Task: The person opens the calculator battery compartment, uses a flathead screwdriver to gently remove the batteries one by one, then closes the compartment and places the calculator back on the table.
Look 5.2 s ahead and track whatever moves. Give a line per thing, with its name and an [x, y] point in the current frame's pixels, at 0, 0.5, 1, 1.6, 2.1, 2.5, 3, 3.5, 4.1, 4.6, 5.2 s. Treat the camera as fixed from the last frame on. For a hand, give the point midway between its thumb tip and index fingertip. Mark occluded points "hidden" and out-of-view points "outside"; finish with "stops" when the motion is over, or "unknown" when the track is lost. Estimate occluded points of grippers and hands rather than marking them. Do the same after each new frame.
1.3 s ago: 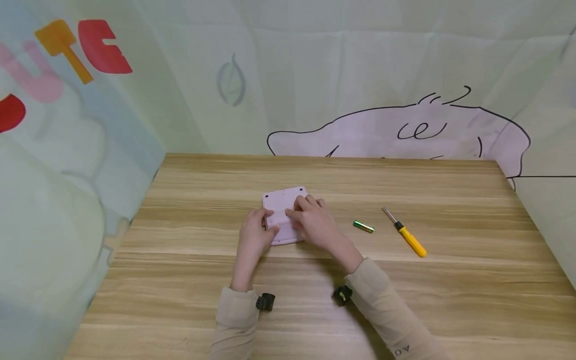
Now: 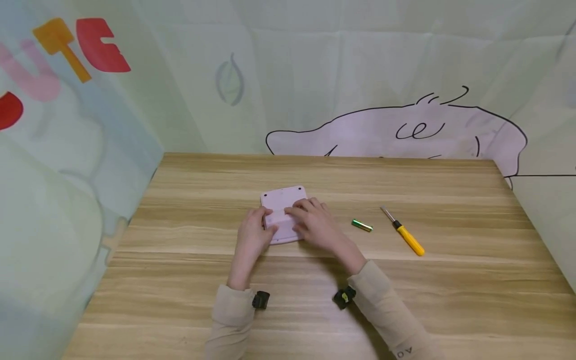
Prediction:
right hand: [278, 217] [289, 213] [296, 210] [295, 209] [294, 209] [295, 209] [296, 208] [299, 207] stops

